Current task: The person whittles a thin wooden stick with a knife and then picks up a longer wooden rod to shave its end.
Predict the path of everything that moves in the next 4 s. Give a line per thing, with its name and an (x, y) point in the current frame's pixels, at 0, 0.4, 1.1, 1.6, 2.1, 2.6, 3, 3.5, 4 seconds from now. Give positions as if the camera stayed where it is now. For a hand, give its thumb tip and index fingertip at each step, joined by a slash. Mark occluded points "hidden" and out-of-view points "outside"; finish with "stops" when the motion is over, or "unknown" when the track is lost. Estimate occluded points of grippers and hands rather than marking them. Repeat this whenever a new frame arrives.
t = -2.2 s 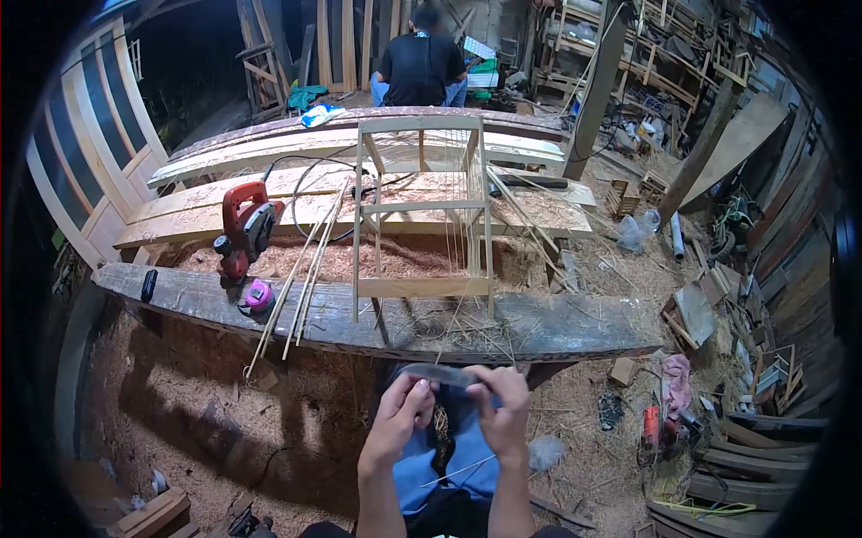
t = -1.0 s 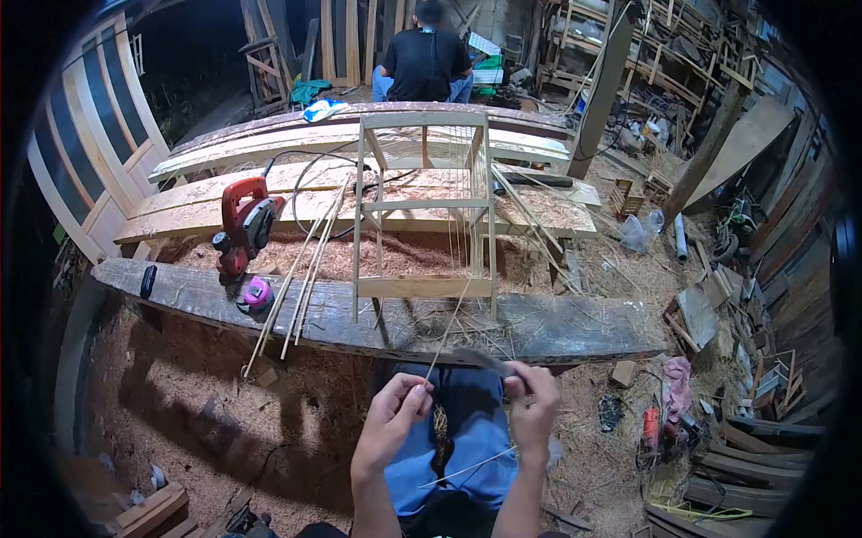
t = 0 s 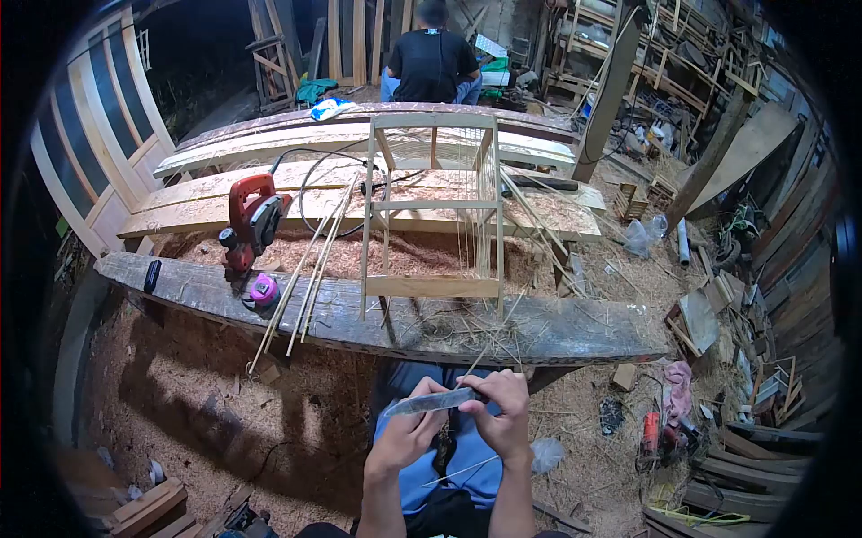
knife with black handle: (451, 398) (527, 360) (529, 364) (505, 366) (495, 361) (444, 406) (449, 412) (475, 393) (443, 403)
thin wooden stick: (485, 350) (455, 363) (463, 347) (444, 377) (435, 320) (489, 347) (492, 355) (441, 353) (468, 363)
left hand: (448, 398)/(449, 398) (436, 385)/(441, 391) (414, 371)/(404, 364) (450, 374)/(459, 371) (433, 372)/(436, 373) (454, 395)/(454, 394) (457, 397)/(458, 404) (428, 380)/(434, 394) (442, 393)/(449, 404)
right hand: (452, 404)/(463, 378) (539, 371)/(538, 358) (499, 371)/(497, 372) (460, 380)/(452, 378) (492, 377)/(485, 359) (444, 413)/(458, 383) (450, 421)/(463, 385) (478, 397)/(482, 376) (443, 411)/(456, 388)

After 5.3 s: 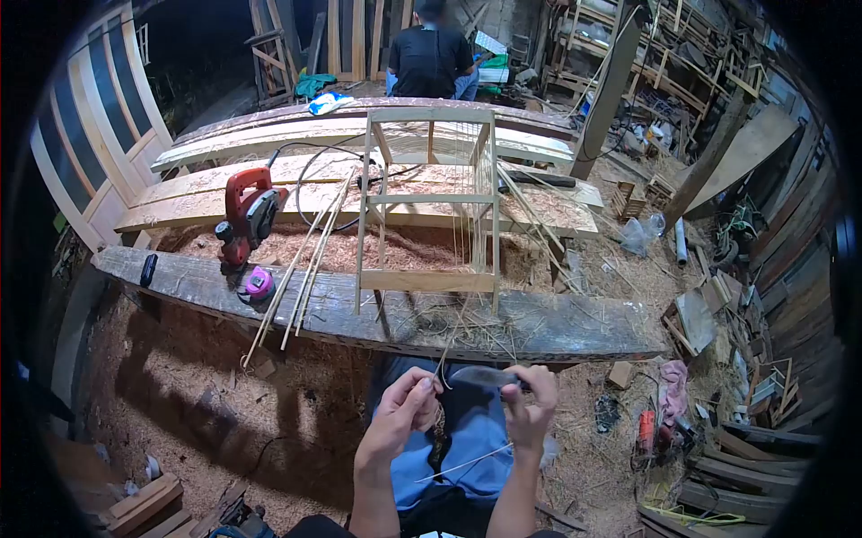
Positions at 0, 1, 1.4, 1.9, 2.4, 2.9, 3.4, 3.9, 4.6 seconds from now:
knife with black handle: (496, 378) (440, 383) (442, 383) (496, 370) (548, 354) (450, 377) (478, 358) (454, 372) (446, 365)
thin wooden stick: (448, 346) (448, 358) (453, 349) (456, 360) (418, 367) (415, 358) (407, 361) (436, 351) (438, 355)
left hand: (429, 378)/(435, 389) (425, 385)/(431, 381) (424, 383)/(431, 378) (432, 388)/(432, 386) (401, 380)/(404, 384) (411, 372)/(417, 362) (405, 366)/(413, 360) (419, 373)/(431, 378) (422, 364)/(436, 381)
right hand: (496, 383)/(509, 371) (442, 393)/(461, 372) (447, 392)/(466, 370) unknown

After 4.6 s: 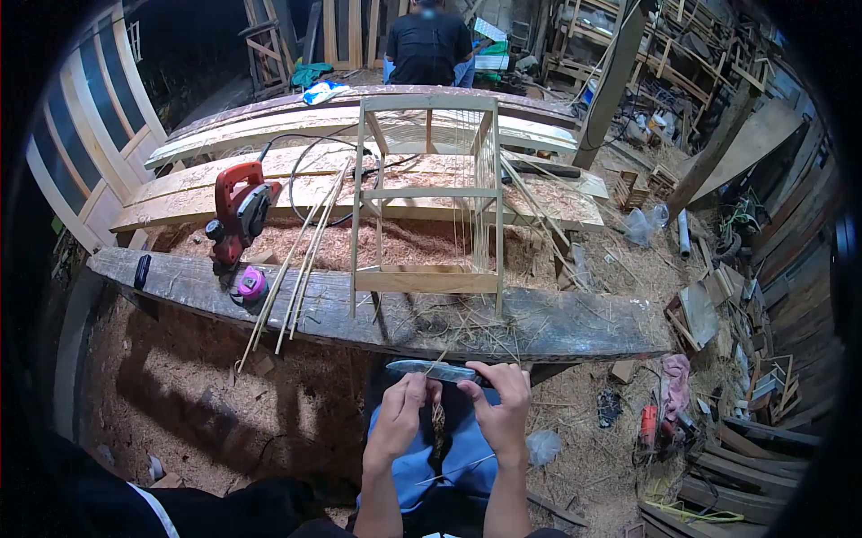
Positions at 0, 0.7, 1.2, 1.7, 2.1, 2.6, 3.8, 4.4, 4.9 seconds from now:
knife with black handle: (447, 373) (485, 356) (568, 346) (510, 345) (531, 356) (532, 363) (442, 381) (441, 395) (486, 383)
thin wooden stick: (438, 362) (459, 356) (433, 357) (468, 369) (430, 387) (445, 362) (442, 364) (494, 326) (441, 361)
left hand: (422, 373)/(436, 389) (430, 373)/(447, 364) (409, 371)/(423, 364) (454, 389)/(464, 360) (443, 392)/(448, 383) (436, 370)/(447, 366) (434, 378)/(435, 369) (444, 394)/(446, 387) (427, 391)/(434, 378)
right hand: (457, 382)/(471, 363) (494, 367)/(512, 353) (569, 356)/(572, 351) (513, 364)/(527, 351) (504, 366)/(512, 367) (488, 371)/(487, 381) (453, 392)/(461, 374) (455, 399)/(465, 377) (493, 390)/(500, 373)

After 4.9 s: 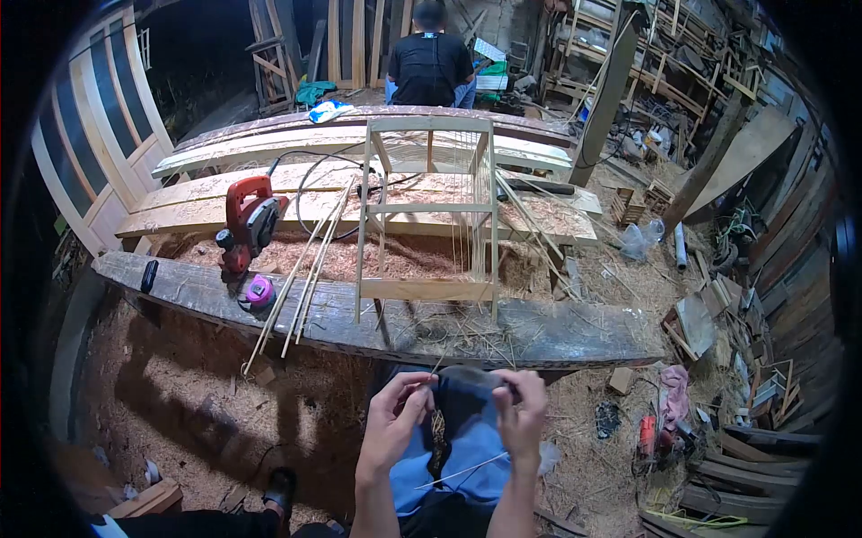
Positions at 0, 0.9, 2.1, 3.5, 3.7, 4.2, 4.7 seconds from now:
knife with black handle: (482, 381) (428, 403) (446, 395) (422, 397) (425, 398) (536, 357) (425, 397)
thin wooden stick: (440, 360) (479, 369) (487, 354) (477, 354) (482, 355) (422, 370) (451, 367)
left hand: (427, 388)/(433, 376) (436, 399)/(440, 387) (439, 398)/(447, 384) (429, 397)/(426, 383) (431, 399)/(429, 385) (402, 386)/(406, 381) (430, 395)/(430, 386)
right hand: (488, 386)/(496, 373) (436, 410)/(451, 386) (453, 400)/(470, 381) (430, 406)/(444, 385) (434, 404)/(450, 384) (542, 367)/(550, 366) (431, 407)/(444, 384)

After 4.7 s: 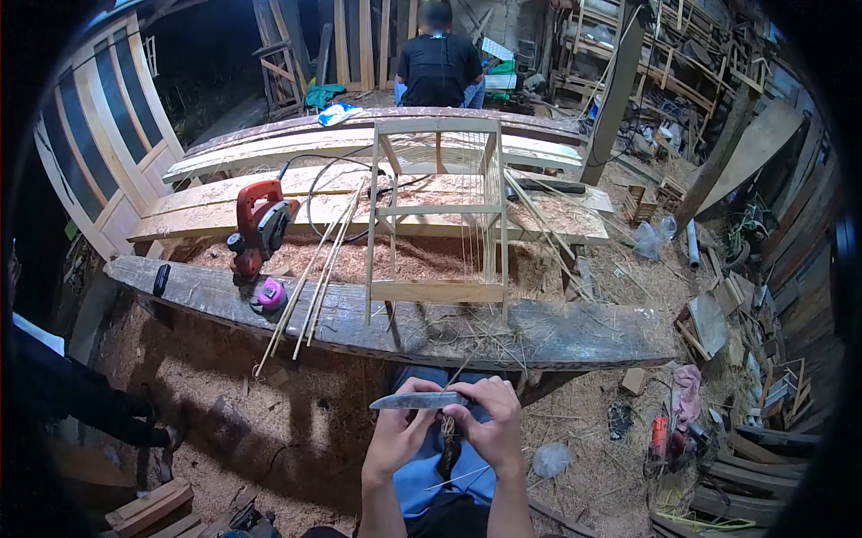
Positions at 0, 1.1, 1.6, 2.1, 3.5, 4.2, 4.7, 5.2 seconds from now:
knife with black handle: (434, 399) (502, 376) (434, 408) (512, 375) (482, 389) (552, 362) (439, 403) (466, 390)
thin wooden stick: (461, 369) (451, 345) (493, 356) (456, 354) (445, 367) (427, 375) (465, 373) (479, 355)
left hand: (439, 397)/(439, 388) (424, 387)/(431, 389) (449, 399)/(455, 398) (432, 389)/(438, 401) (428, 389)/(439, 391) (408, 397)/(419, 400) (444, 402)/(452, 395) (452, 399)/(457, 400)
right hand: (440, 409)/(453, 386) (503, 383)/(517, 373) (439, 414)/(457, 393) (516, 381)/(525, 375) (485, 392)/(498, 382) (549, 368)/(555, 368) (443, 409)/(462, 390) (477, 393)/(494, 380)

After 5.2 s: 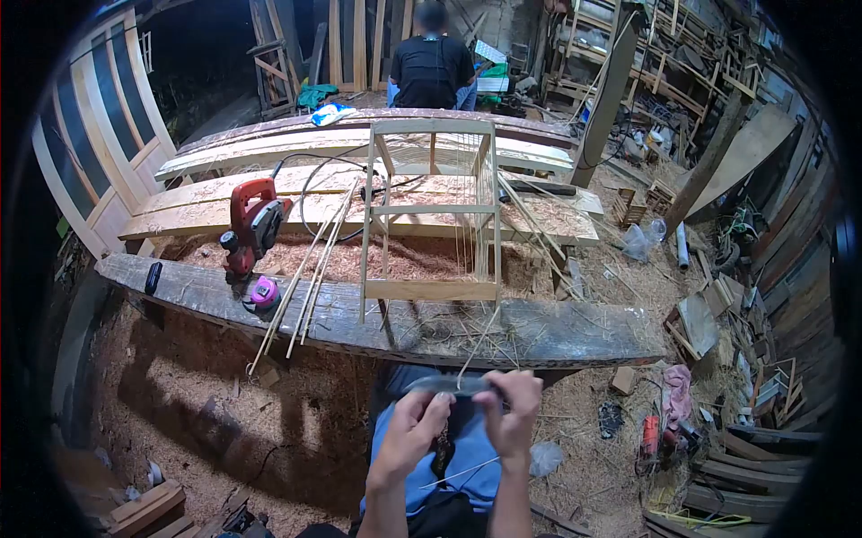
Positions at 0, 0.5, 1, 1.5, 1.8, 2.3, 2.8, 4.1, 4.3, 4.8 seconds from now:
knife with black handle: (461, 386) (437, 401) (443, 405) (556, 365) (473, 381) (438, 395) (440, 403) (439, 405) (443, 403) (520, 371)
thin wooden stick: (474, 351) (456, 371) (479, 363) (417, 371) (442, 344) (464, 366) (485, 365) (484, 359) (487, 356) (459, 366)
left hand: (448, 395)/(452, 396) (437, 394)/(446, 398) (450, 400)/(458, 397) (405, 389)/(411, 398) (423, 386)/(434, 383) (443, 396)/(444, 394) (448, 401)/(451, 392) (447, 400)/(453, 386) (449, 403)/(454, 386) (435, 394)/(443, 377)
right hand: (473, 389)/(488, 376) (441, 408)/(458, 389) (451, 409)/(467, 388) (553, 370)/(564, 369) (479, 385)/(494, 376) (443, 403)/(461, 384) (447, 408)/(465, 389) (447, 409)/(463, 388) (449, 406)/(467, 389) (524, 377)/(533, 371)

